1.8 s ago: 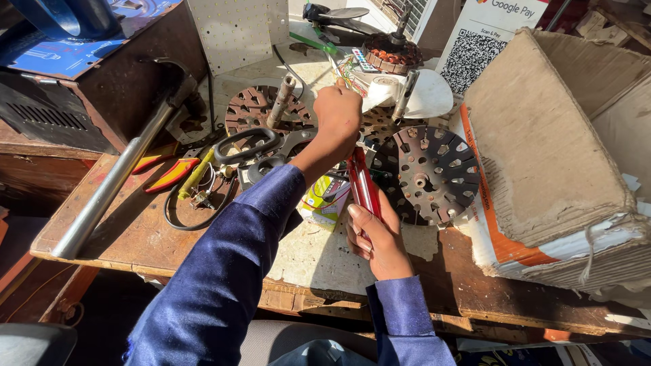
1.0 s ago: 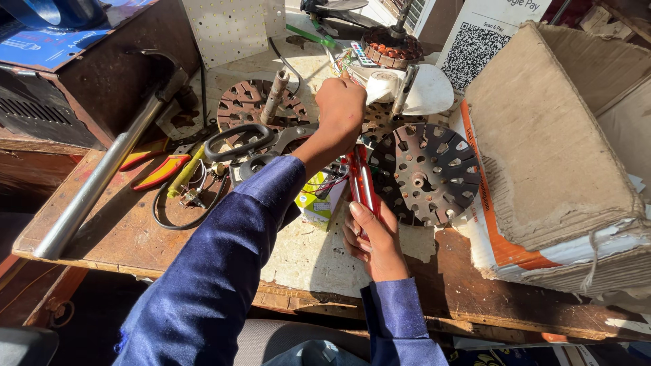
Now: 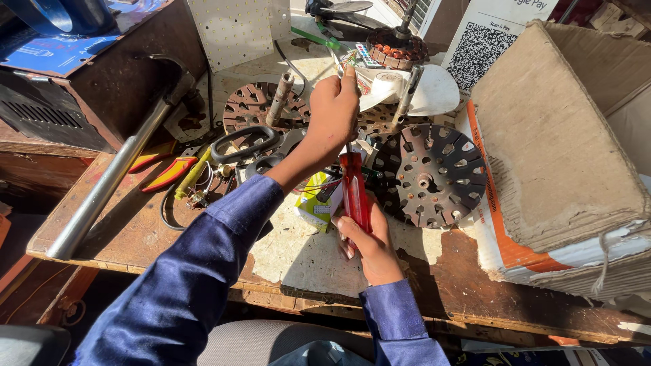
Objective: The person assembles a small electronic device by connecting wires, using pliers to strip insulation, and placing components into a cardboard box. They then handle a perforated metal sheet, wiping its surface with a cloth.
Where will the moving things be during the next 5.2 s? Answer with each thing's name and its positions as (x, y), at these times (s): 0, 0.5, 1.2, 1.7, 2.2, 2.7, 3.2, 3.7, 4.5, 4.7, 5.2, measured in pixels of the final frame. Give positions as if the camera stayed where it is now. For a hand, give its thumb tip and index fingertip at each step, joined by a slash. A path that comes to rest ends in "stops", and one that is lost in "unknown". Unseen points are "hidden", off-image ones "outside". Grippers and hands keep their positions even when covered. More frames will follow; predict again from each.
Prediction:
red-handled screwdriver: (352, 173) (316, 193) (244, 225) (194, 237) (218, 255) (232, 221) (261, 220) (258, 216) (269, 208) (275, 206) (260, 232)
left hand: (355, 58)/(359, 96) (302, 126)/(325, 83) (277, 164)/(254, 153) (235, 182)/(213, 142) (230, 169)/(241, 124) (243, 116)/(271, 130) (284, 81)/(301, 118) (283, 79)/(293, 122) (291, 85)/(300, 122) (294, 77)/(304, 118) (290, 98)/(317, 127)
right hand: (344, 221)/(346, 194) (315, 232)/(324, 210) (330, 236)/(298, 234) (303, 239)/(281, 211) (264, 274)/(269, 238) (284, 256)/(283, 228) (296, 242)/(289, 225) (289, 241)/(284, 226) (296, 237)/(291, 220) (303, 237)/(297, 220) (304, 243)/(293, 227)

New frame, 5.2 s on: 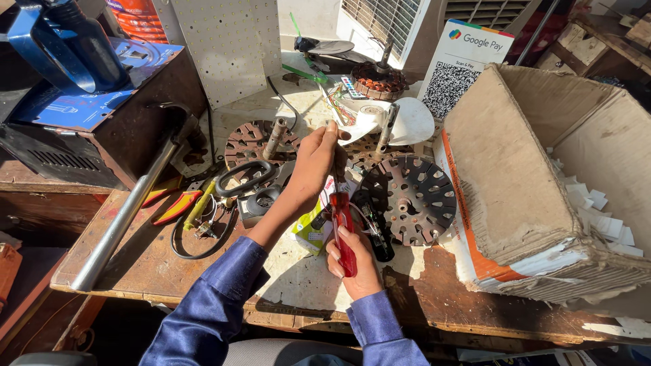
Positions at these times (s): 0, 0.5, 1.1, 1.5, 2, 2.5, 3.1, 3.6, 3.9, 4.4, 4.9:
red-handled screwdriver: (341, 208) (331, 212) (315, 203) (257, 144) (210, 159) (199, 153) stops
black MP3 module with wires: (373, 226) (373, 226) (373, 226) (373, 226) (373, 226) (373, 226) (360, 220) (350, 203) (340, 230) (339, 225) (343, 210)
left hand: (334, 121)/(351, 141) (291, 167)/(325, 139) (267, 192)/(272, 179) (232, 174)/(230, 171) (203, 184)/(196, 181) (247, 163)/(244, 149) (344, 228)/(356, 202) (336, 174)/(343, 152) (328, 155)/(322, 139) (318, 173)/(301, 152) (337, 227)/(322, 199)
right hand: (345, 228)/(332, 218) (354, 219)/(325, 222) (381, 218)/(334, 211) (376, 218)/(328, 213) (373, 220)/(330, 217) (376, 218)/(336, 244) (388, 221)/(345, 250) (357, 221)/(330, 211) (376, 220)/(347, 204) (344, 230)/(355, 201) (353, 220)/(364, 195)

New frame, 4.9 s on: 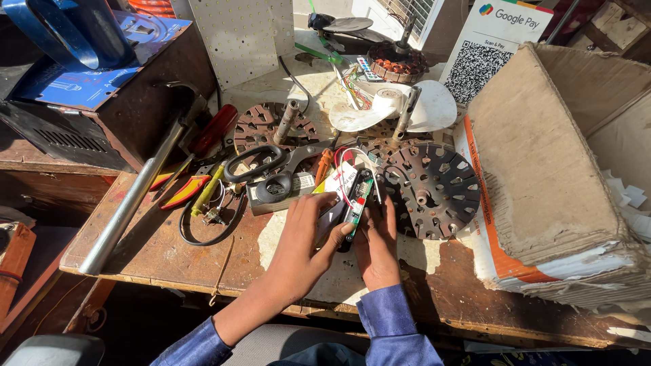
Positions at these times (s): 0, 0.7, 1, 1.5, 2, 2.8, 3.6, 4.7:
black MP3 module with wires: (355, 208) (348, 178) (340, 174) (350, 183) (368, 196) (335, 191) (342, 190) (331, 151)
left hand: (348, 227)/(332, 196) (332, 208)/(322, 175) (318, 194)/(318, 167) (321, 191)/(329, 177) (344, 222)/(351, 183) (352, 209)/(296, 152) (329, 199)/(323, 167) (295, 161)/(278, 129)
right hand: (365, 217)/(377, 190) (364, 216)/(358, 194) (367, 214)/(355, 193) (359, 219)/(357, 194) (390, 207)/(366, 196) (361, 215)/(361, 194) (385, 211)/(379, 194) (389, 214)/(386, 192)

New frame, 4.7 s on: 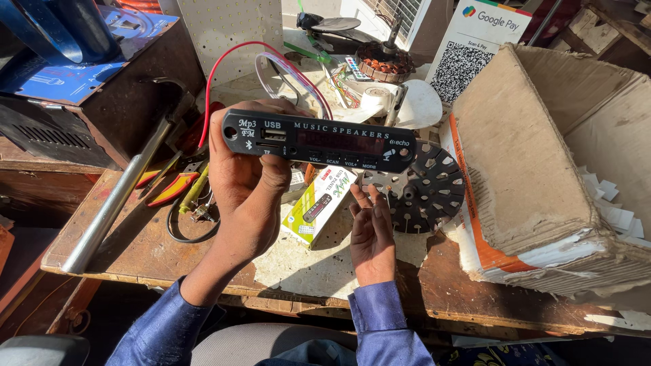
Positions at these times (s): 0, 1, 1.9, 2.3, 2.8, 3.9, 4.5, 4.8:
black MP3 module with wires: (318, 140) (329, 145) (331, 172) (327, 167) stops
left hand: (284, 152)/(267, 120) (303, 155)/(297, 139) (313, 182)/(301, 152) (255, 205)/(256, 191) (209, 196)/(208, 177) (334, 225)/(347, 199) (338, 208)/(342, 192) (331, 216)/(345, 190)
right hand: (376, 209)/(373, 187) (401, 204)/(403, 184) (398, 203)/(395, 181) (408, 203)/(406, 182) (403, 203)/(400, 183) (363, 206)/(367, 187) (367, 206)/(365, 193) (366, 206)/(362, 194)

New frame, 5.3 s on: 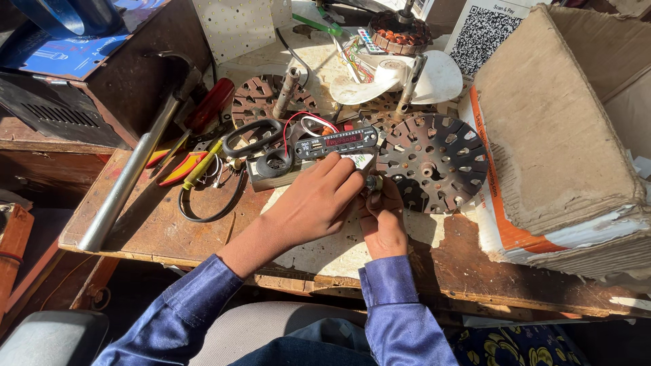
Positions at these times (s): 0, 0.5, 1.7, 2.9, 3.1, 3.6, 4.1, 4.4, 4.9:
metal potentiometer with pins: (372, 184) (374, 188) (370, 184) (363, 167) (362, 170) (378, 171) (375, 173) (378, 175) (381, 175)
small metal potentiometer: hidden hidden hidden hidden (223, 171) (266, 171) (327, 172) (342, 177) (342, 175)
left hand: (352, 203)/(353, 186) (361, 187)/(351, 195) (349, 187)/(348, 173) (236, 174)/(231, 154) (225, 174)/(227, 157) (200, 163)/(196, 156) (311, 191)/(316, 172) (326, 200)/(328, 184) (326, 207)/(331, 178)
right hand: (370, 197)/(375, 173) (364, 198)/(377, 170) (366, 200)/(379, 174) (372, 179)/(369, 163) (369, 181)/(366, 166) (384, 181)/(384, 161) (379, 183)/(373, 163) (381, 184)/(372, 166) (389, 182)/(375, 169)

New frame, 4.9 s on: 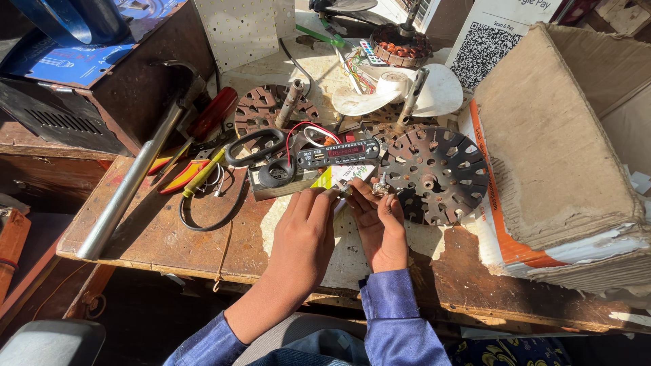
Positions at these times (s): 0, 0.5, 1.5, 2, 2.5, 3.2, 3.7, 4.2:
metal potentiometer with pins: (380, 187) (381, 189) (372, 192) (373, 192) (366, 194) (367, 194) (372, 191) (376, 192)
small metal potentiometer: (343, 187) (345, 187) (348, 188) (353, 186) (358, 182) (361, 180) (365, 180) (368, 180)
left hand: (326, 219)/(332, 190) (326, 221)/(334, 188) (329, 216)/(341, 187) (335, 223)/(346, 196) (338, 220)/(346, 197) (333, 217)/(353, 188) (327, 203)/(338, 183) (327, 205)/(336, 186)
right hand: (389, 194)/(375, 181) (386, 198)/(378, 181) (372, 205)/(374, 176) (372, 206)/(376, 178) (368, 203)/(371, 185) (372, 200)/(372, 187) (376, 197)/(376, 183) (383, 195)/(376, 180)

